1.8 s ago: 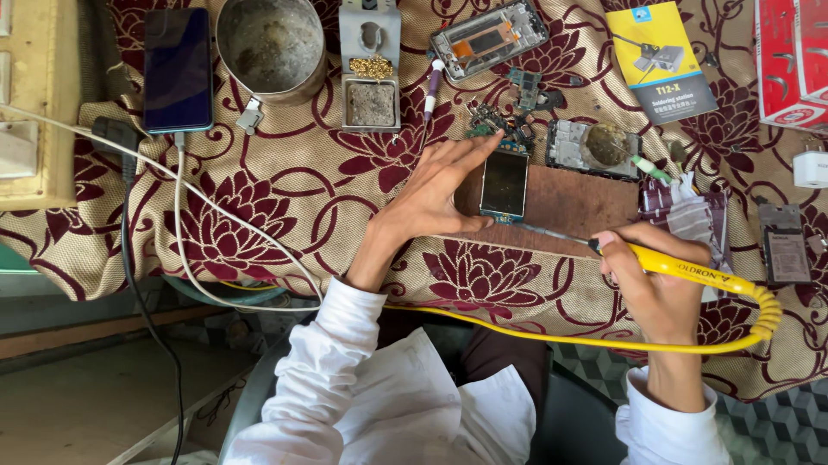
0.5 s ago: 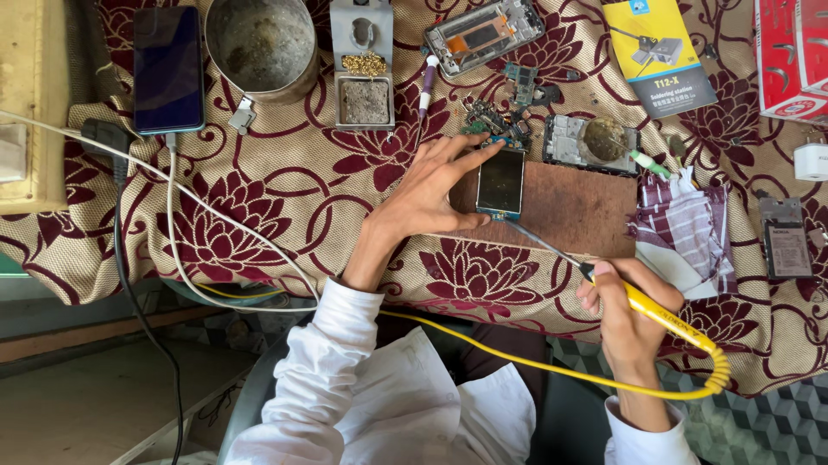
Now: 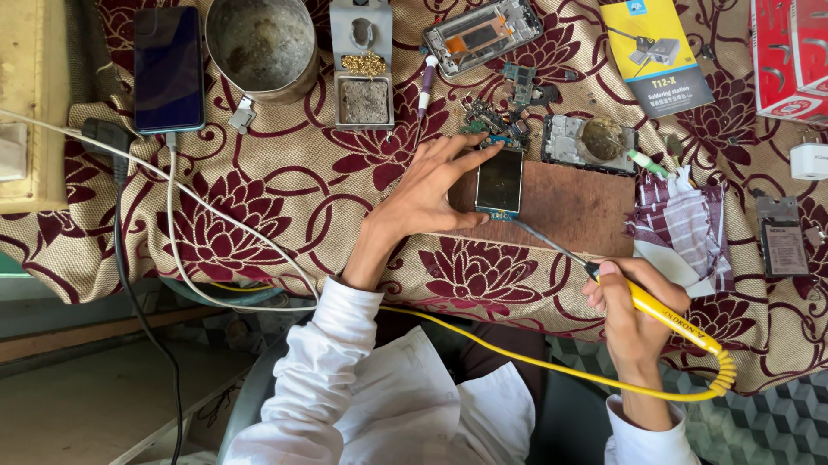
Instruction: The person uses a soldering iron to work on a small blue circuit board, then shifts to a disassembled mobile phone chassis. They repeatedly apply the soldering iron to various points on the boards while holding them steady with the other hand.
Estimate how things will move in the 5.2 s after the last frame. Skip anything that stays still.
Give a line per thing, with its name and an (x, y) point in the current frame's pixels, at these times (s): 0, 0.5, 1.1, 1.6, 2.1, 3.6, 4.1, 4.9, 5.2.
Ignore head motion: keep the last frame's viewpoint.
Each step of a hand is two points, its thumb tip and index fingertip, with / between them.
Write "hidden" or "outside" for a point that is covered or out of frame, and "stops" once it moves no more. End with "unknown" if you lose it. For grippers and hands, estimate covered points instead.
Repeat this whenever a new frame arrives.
yellow soldering iron: (637, 297) (618, 290) (638, 253) (659, 178) (423, 116) (633, 294) (620, 301) stops
left hand: (478, 225)/(500, 144) (479, 224)/(499, 144) (478, 222)/(498, 142) (478, 225)/(494, 148) (479, 222)/(483, 147) (479, 227)/(493, 157) stops
right hand: (609, 266)/(597, 268) (583, 259)/(584, 261) (590, 240)/(589, 245) (598, 151)/(593, 150) (396, 101)/(407, 105) (597, 267)/(593, 255) (586, 270)/(582, 258) (583, 271)/(583, 262) (588, 271)/(584, 265)

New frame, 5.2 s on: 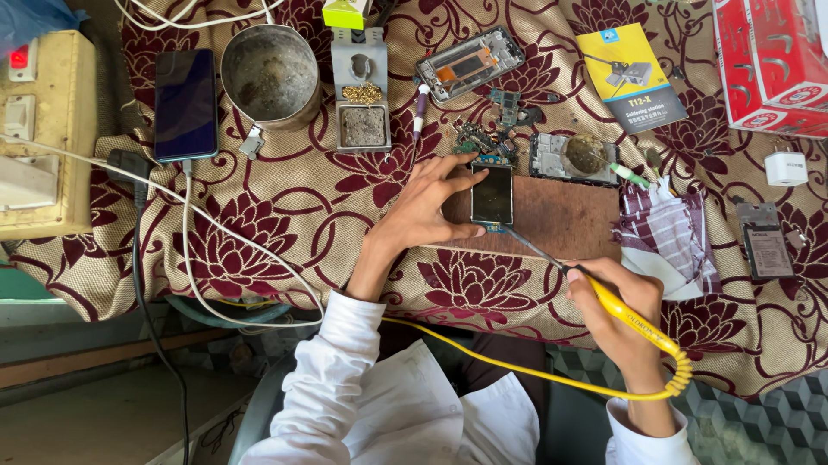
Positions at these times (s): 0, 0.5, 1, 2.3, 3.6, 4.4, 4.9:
yellow soldering iron: (608, 300) (613, 297) (613, 297) (609, 300) (625, 254) (604, 240) (601, 237)
blue circuit board with small screen: (492, 196) (484, 194) (493, 198) (506, 211) stops
left hand: (477, 239)/(486, 174) (476, 239)/(484, 174) (479, 240)/(485, 174) (490, 244)/(489, 162) (510, 256)/(511, 239) (501, 262)/(501, 250) (501, 260)/(509, 243)
right hand: (574, 276)/(571, 270) (580, 275)/(573, 270) (579, 274)/(570, 272) (579, 276)/(576, 273) (590, 228)/(584, 221) (567, 223)/(558, 222) (563, 224)/(560, 217)

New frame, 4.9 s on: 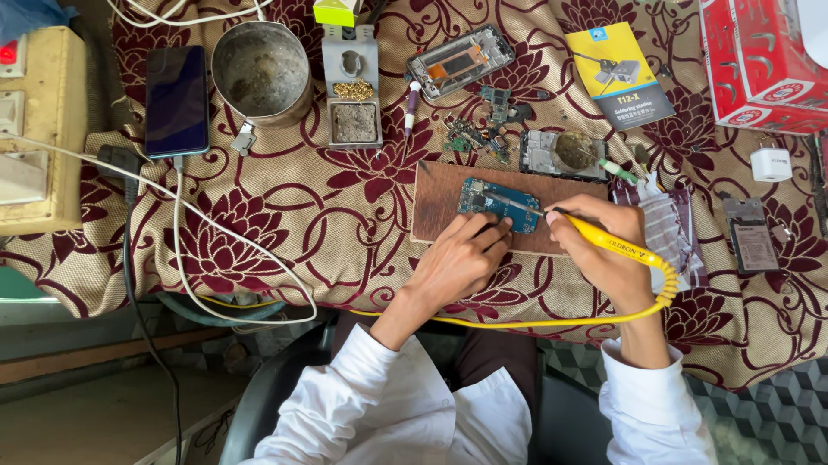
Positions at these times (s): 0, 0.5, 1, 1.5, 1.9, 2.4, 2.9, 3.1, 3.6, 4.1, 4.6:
yellow soldering iron: (591, 232) (631, 243) (652, 244) (660, 249) (655, 247) (654, 250) (684, 251) (685, 254) (690, 253) (688, 257) (681, 258)
blue circuit board with small screen: (498, 204) (539, 203) (588, 206) stops
phone chassis with orange flex cable: (461, 61) (461, 61) (461, 61) (472, 62) (519, 92) (458, 197) (492, 214) stops
small green circuit board: (497, 103) (497, 103) (497, 103) (497, 103) (497, 103) (497, 103) (497, 103) (497, 103) (508, 107) (521, 132) (484, 214)
left hand: (495, 257)/(502, 240) (533, 263)/(548, 240) (485, 115)/(492, 85) (469, 89)/(461, 40) (488, 128)/(504, 62) (437, 235)/(466, 172) (471, 249)/(496, 187) (484, 243)/(503, 189) (509, 125)/(511, 87) (521, 168)/(537, 112) (465, 240)/(512, 206)
right hand: (554, 221)/(551, 213) (597, 227)/(593, 219) (619, 226)/(612, 219) (623, 229)/(617, 221) (620, 229)/(612, 221) (622, 233)/(613, 223) (649, 231)/(643, 228) (651, 231)/(646, 230) (656, 232)/(650, 229) (651, 231)/(645, 230) (645, 233)/(641, 231)

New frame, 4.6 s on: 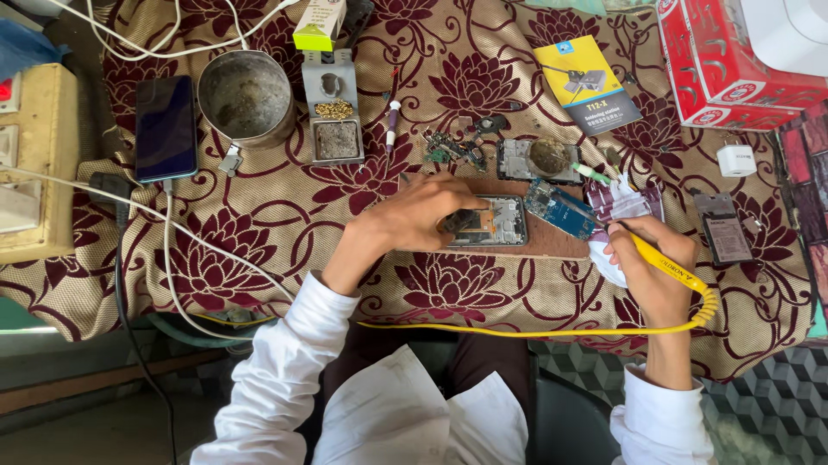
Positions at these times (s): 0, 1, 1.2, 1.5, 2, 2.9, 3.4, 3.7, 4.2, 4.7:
yellow soldering iron: (648, 252) (636, 272) (621, 284) (591, 287) (583, 270) (582, 275) (577, 274) (583, 270) (593, 270) (591, 261)
tiny metal phone part: hidden hidden hidden hidden (445, 234) (442, 188) hidden hidden hidden (430, 186)
left hand: (445, 247)/(486, 212) (448, 259)/(475, 206) (450, 258)/(475, 209) (444, 247)/(469, 205) (443, 234)/(475, 200) (426, 192)/(431, 185) (448, 207)/(443, 185) (461, 242)/(456, 212) (457, 240)/(462, 211) (444, 248)/(437, 221)
right hand: (614, 230)/(610, 229) (602, 248)/(602, 236) (586, 259)/(587, 244) (554, 273)/(559, 252) (548, 262)/(553, 243) (542, 262)/(547, 245) (540, 263)/(545, 248) (547, 252)/(551, 245) (556, 248)/(562, 243) (553, 241)/(556, 245)

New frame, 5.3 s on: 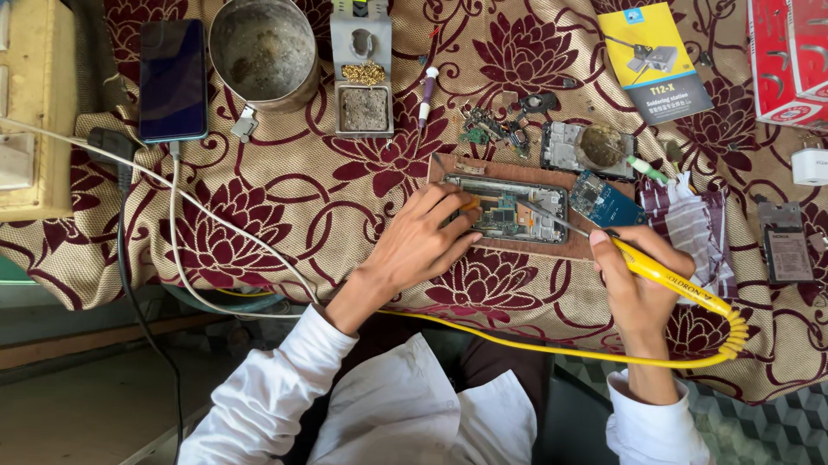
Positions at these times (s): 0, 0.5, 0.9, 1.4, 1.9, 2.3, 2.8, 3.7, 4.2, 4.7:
yellow soldering iron: (640, 262) (635, 263) (647, 236) (637, 215) (642, 236) (617, 220) (631, 239) (618, 252) stops
right hand: (598, 235)/(601, 237) (592, 235)/(594, 237) (598, 215)/(597, 223) (587, 205)/(584, 210) (591, 215)/(590, 220) (572, 210)/(578, 218) (587, 220)/(587, 227) (573, 235)/(577, 233) stops

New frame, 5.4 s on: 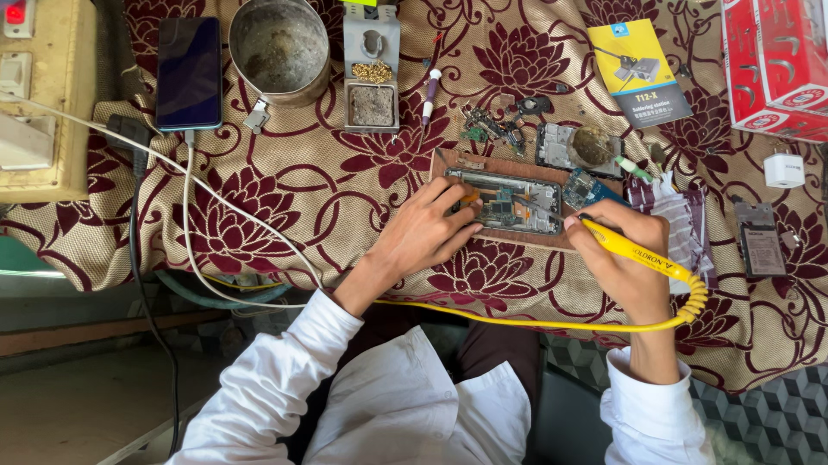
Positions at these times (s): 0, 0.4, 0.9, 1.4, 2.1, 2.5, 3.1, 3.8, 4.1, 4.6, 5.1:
white charger with cable: (23, 141) (23, 141) (23, 141) (23, 141) (9, 132) (5, 130) (9, 138) (6, 134) (1, 142) outside (363, 143)
left hand: (478, 229)/(475, 209) (477, 229)/(476, 209) (480, 227)/(480, 208) outside (46, 154)/(3, 139) (46, 160)/outside (39, 148)/(6, 142) (48, 160)/outside (24, 145)/outside (15, 125)/outside (369, 166)/(344, 117)

